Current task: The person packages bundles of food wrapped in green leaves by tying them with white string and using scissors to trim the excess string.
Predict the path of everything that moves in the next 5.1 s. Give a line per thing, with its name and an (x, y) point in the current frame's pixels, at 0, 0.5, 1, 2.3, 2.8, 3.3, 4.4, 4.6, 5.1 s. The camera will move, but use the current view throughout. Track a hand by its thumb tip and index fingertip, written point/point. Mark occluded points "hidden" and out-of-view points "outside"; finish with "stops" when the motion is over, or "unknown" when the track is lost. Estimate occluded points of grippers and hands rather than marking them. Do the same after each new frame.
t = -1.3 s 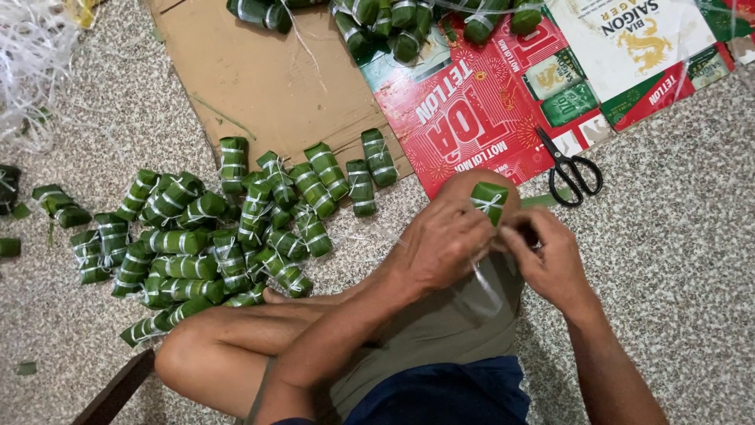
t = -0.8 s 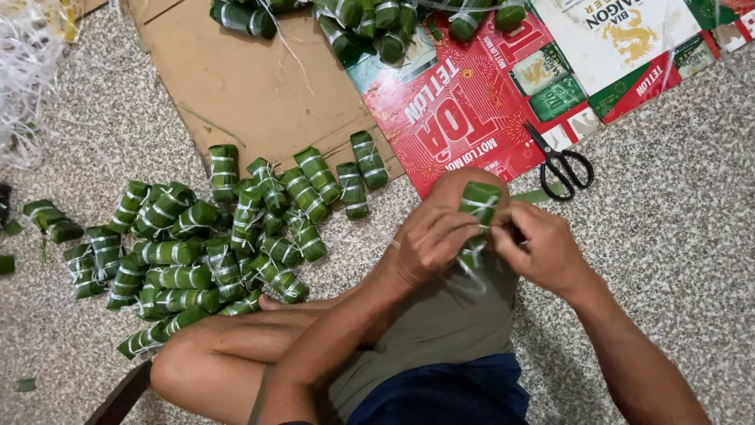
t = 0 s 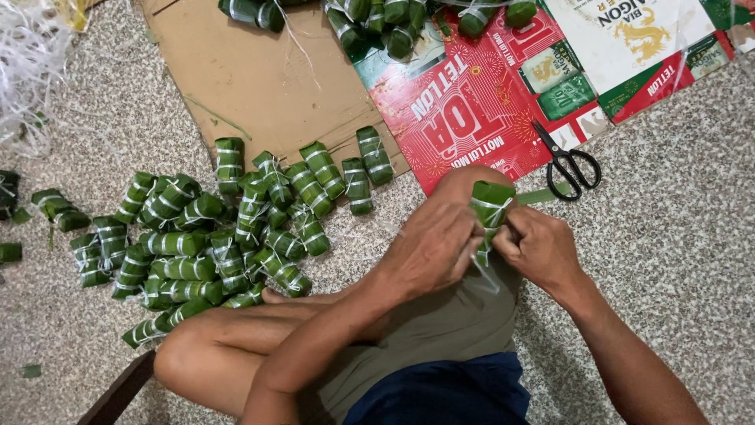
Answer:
green leaf-wrapped bundle: (487, 217) (486, 221) (482, 220) (481, 225) (477, 225) (480, 227) (479, 212) (482, 214) (364, 209)
black scissors: (565, 163) (565, 163) (565, 163) (565, 163) (565, 163) (565, 163) (580, 232) (536, 248) (546, 191)
white string: (485, 262) (525, 264) (511, 258) (487, 231) (484, 242) (488, 232) (496, 228) (497, 238) (240, 281)
left hand: (478, 242)/(472, 236) (497, 241)/(499, 237) (489, 241)/(507, 239) (476, 231)/(482, 227) (479, 238)/(476, 231) (467, 236)/(462, 234) (497, 226)/(510, 220) (495, 235)/(507, 231) (254, 267)/(266, 257)
right hand: (504, 229)/(516, 240) (511, 249)/(514, 265) (535, 221)/(520, 209) (491, 228)/(493, 223) (487, 234)/(483, 232) (503, 227)/(505, 224) (564, 259)/(588, 218) (520, 281)/(552, 228) (529, 207)/(544, 182)

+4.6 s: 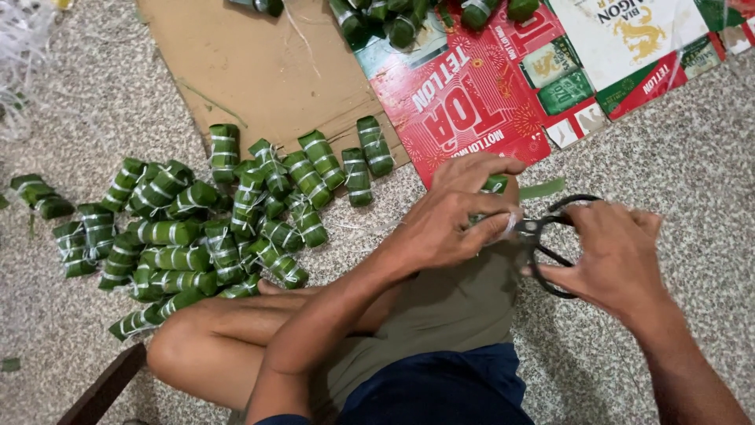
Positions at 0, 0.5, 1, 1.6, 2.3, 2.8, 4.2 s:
green leaf-wrapped bundle: (487, 203) (372, 195) (372, 195) (372, 195) (372, 195) hidden hidden
black scissors: (543, 236) (553, 180) (566, 200) (575, 216) stops
green leaf-wrapped bundle: hidden hidden outside outside (357, 147) (284, 236) (302, 246)
white string: (508, 224) (252, 263) hidden hidden hidden hidden hidden
left hand: (507, 222)/(518, 217) (265, 249)/(278, 238) (440, 158)/(444, 152) outside/(334, 4) (368, 188)/(356, 143) (327, 247)/(318, 212) (326, 242)/(340, 235)
right hand: (524, 269)/(557, 218) (534, 196)/(550, 172) (551, 169)/(562, 150) (456, 113)/(440, 119) (403, 147)/(397, 154) (369, 224)/(373, 235) (366, 240)/(365, 209)

